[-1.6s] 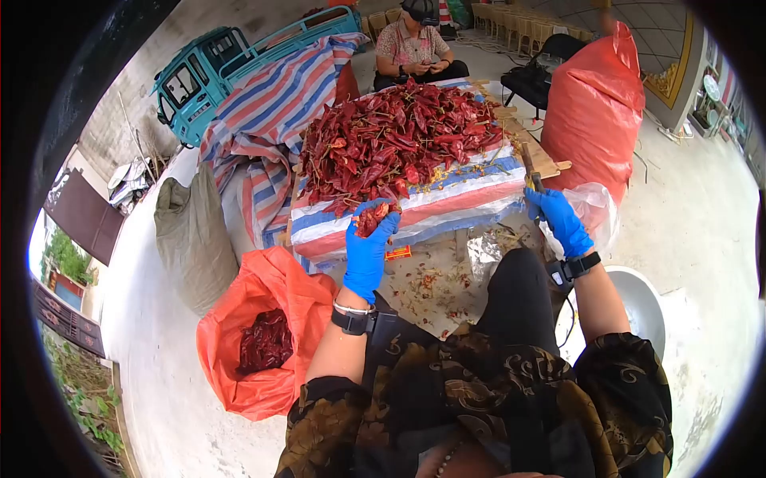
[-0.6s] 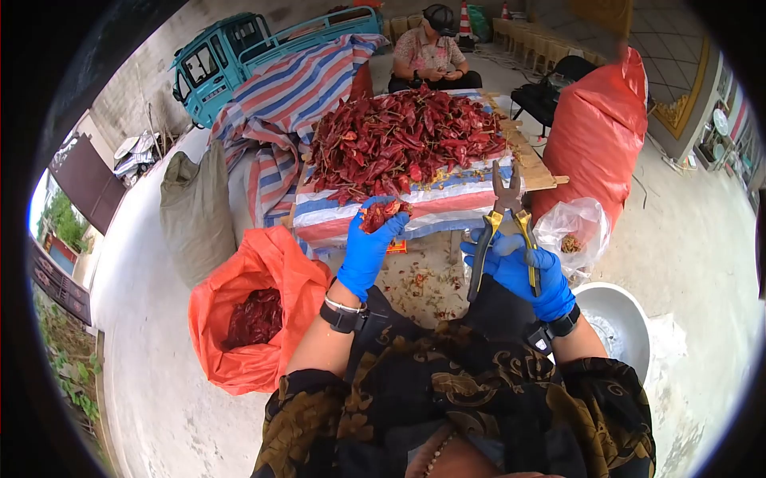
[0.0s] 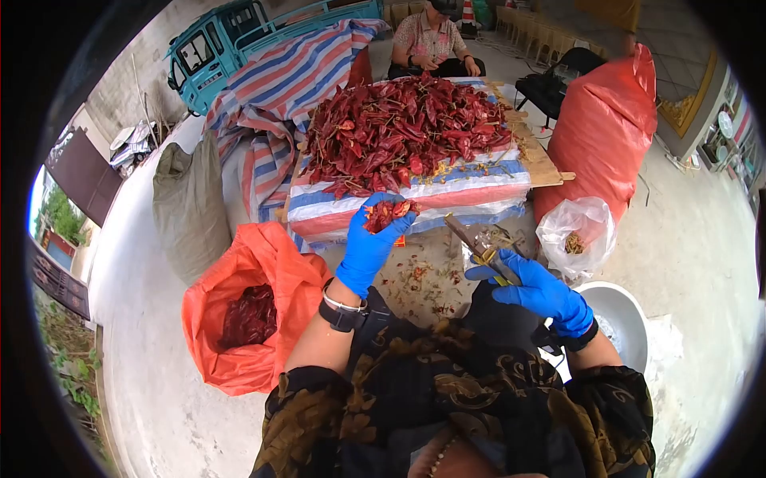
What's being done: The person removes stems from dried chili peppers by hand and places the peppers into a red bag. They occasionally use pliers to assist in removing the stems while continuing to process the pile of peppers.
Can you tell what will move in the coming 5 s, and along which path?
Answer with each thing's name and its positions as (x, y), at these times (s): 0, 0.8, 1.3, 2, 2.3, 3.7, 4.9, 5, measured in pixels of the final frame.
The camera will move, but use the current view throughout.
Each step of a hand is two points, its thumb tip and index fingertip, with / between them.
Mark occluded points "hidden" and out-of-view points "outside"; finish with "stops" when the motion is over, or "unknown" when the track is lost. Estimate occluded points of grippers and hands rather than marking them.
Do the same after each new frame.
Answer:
yellow-handled pliers: (482, 252) (464, 249) (466, 259) (482, 257) (461, 256) (458, 273) (486, 271) (471, 281)
bunch of dried red chili peppers: (388, 215) (389, 223) (395, 230) (352, 225) (367, 229) (383, 252) (345, 244) (352, 242)
left hand: (412, 219)/(402, 203) (403, 230)/(401, 209) (409, 241)/(408, 222) (365, 227)/(367, 221) (380, 232)/(383, 227) (397, 262)/(399, 240) (361, 250)/(360, 240) (369, 244)/(368, 234)
right hand: (500, 293)/(481, 258) (487, 286)/(470, 254) (484, 286)/(476, 253) (502, 290)/(490, 278) (487, 278)/(473, 252) (492, 301)/(470, 272) (508, 302)/(497, 294) (498, 310)/(482, 293)

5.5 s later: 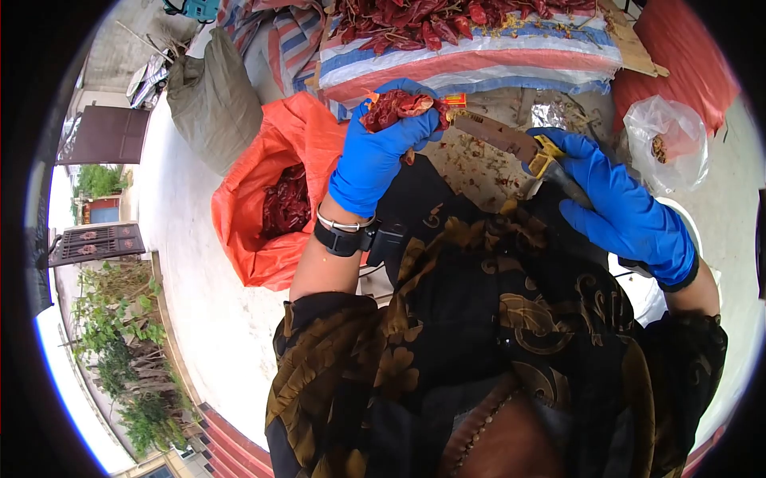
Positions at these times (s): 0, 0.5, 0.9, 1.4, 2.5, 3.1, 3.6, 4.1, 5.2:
yellow-handled pliers: (535, 152) (535, 180) (543, 176) (543, 174) (540, 156) (625, 68) (618, 38) (624, 44) (624, 47)
bunch of dried red chili peppers: (402, 110) (423, 133) (418, 133) (420, 137) (405, 121) (414, 100) (415, 80) (225, 186) hidden
left hand: (431, 117)/(429, 100) (448, 148)/(451, 116) (446, 151)/(443, 116) (447, 147)/(446, 120) (434, 117)/(436, 114) (431, 103)/(434, 94) (429, 82)/(430, 74) (235, 178)/(228, 177) (450, 12)/(441, 5)
right hand: (575, 201)/(548, 148) (575, 232)/(550, 175) (580, 231)/(559, 185) (580, 223)/(565, 177) (568, 199)/(559, 152) (622, 87)/(618, 86) (613, 49)/(621, 49) (623, 66)/(624, 56) (514, 64)/(511, 46)

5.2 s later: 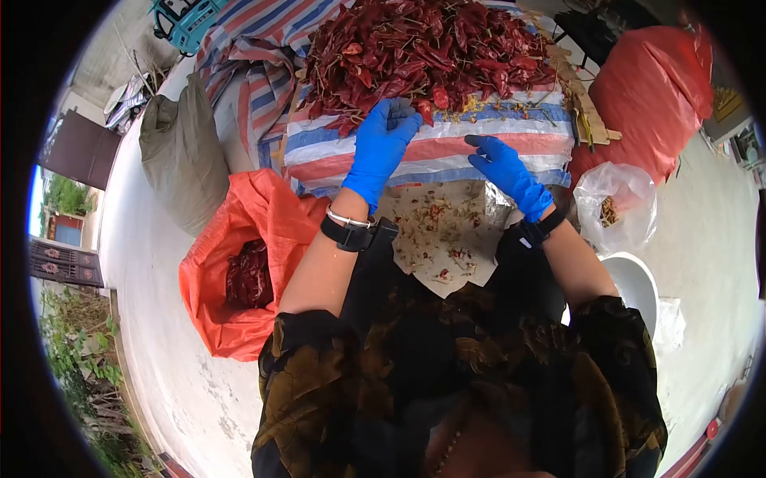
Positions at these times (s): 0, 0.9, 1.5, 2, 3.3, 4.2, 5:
bunch of dried red chili peppers: hidden hidden (437, 94) (461, 120) (442, 114) (432, 106) (453, 115)
left hand: (417, 115)/(409, 103) (434, 109)/(439, 101) (435, 104)/(429, 96) (468, 127)/(463, 121) (455, 115)/(451, 109) (448, 105)/(447, 100) (464, 123)/(459, 113)
right hand: (471, 158)/(470, 139) (486, 76)/(488, 66) (451, 112)/(453, 93) (469, 112)/(470, 110) (506, 97)/(511, 96) (487, 92)/(492, 85) (469, 107)/(465, 104)

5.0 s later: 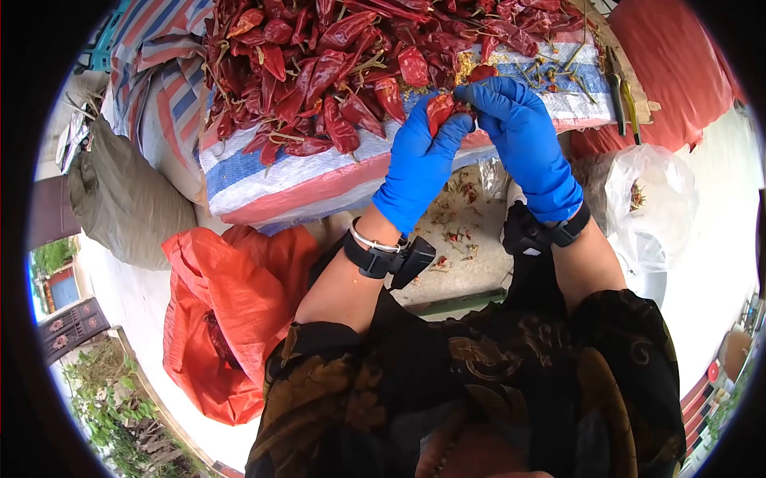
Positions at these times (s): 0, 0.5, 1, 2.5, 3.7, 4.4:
bunch of dried red chili peppers: (444, 111) (436, 117) (416, 114) (391, 111) (425, 122) (433, 123)
left hand: (466, 125)/(453, 101) (453, 120)/(451, 104) (453, 119)/(440, 110) (431, 110)/(419, 104) (457, 128)/(424, 90) (462, 138)/(448, 111)
right hand: (475, 97)/(465, 89) (532, 66)/(511, 56) (507, 77)/(510, 47) (555, 57)/(565, 28) (461, 125)/(445, 92) (465, 101)/(460, 112)

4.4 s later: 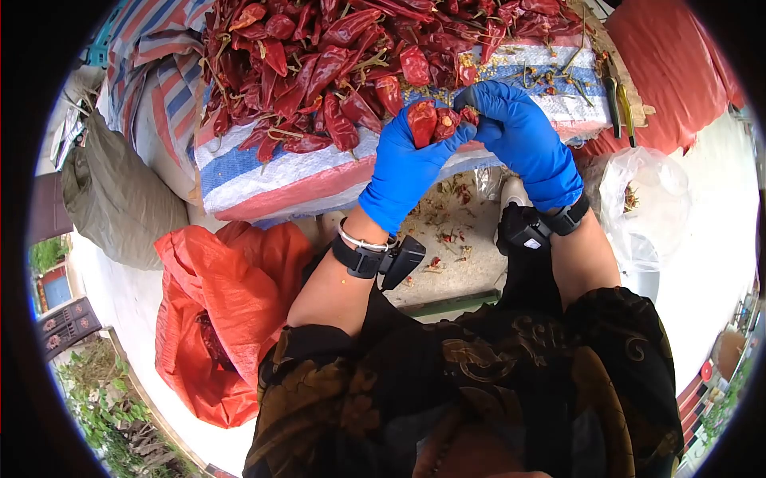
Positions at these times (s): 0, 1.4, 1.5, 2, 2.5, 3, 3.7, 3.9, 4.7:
bunch of dried red chili peppers: (436, 122) (391, 107) (390, 107) (379, 107) (371, 106) (365, 106) (411, 122) (422, 115) (443, 131)
left hand: (464, 137)/(450, 110) (442, 107)/(433, 98) (434, 106)/(430, 95) (421, 111)/(417, 103) (407, 104)/(400, 91) (401, 101)/(391, 92) (407, 99)/(417, 98) (456, 128)/(450, 99) (462, 140)/(446, 111)
right hand: (468, 100)/(462, 111) (566, 65)/(582, 50) (544, 65)/(562, 40) (489, 63)/(482, 53) (450, 97)/(437, 83) (480, 74)/(470, 59) (469, 134)/(455, 119) (468, 129)/(451, 104) (472, 95)/(461, 97)

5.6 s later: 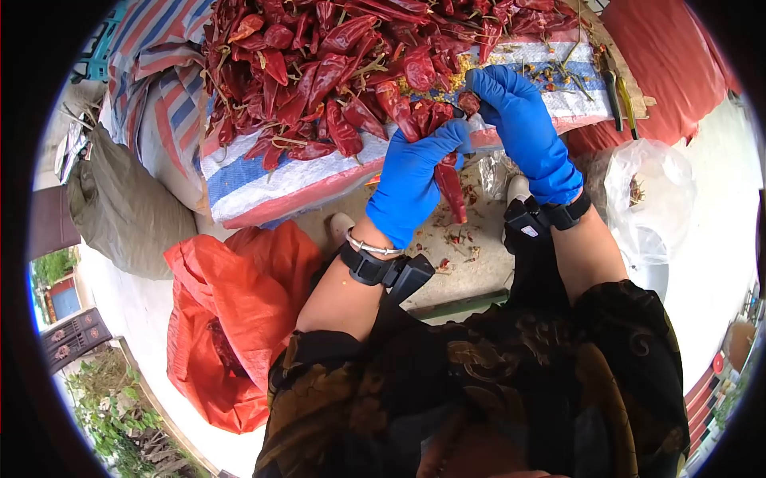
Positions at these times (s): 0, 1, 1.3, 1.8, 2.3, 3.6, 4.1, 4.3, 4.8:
bunch of dried red chili peppers: (425, 121) (423, 125) (422, 119) (417, 124) (424, 120) (383, 130) (208, 381) (178, 438) hidden
left hand: (457, 126)/(460, 118) (457, 123)/(462, 127) (453, 117)/(455, 124) (452, 122)/(452, 118) (457, 117)/(455, 127) (413, 109)/(416, 123) (193, 359)/(209, 353) (174, 425)/(179, 413) (219, 368)/(198, 366)
right hand: (476, 76)/(471, 87) (501, 68)/(491, 78) (487, 77)/(479, 87) (468, 96)/(459, 108) (479, 91)/(473, 101) (497, 97)/(490, 88) (562, 74)/(560, 54) (553, 70)/(547, 53) (546, 84)/(540, 71)

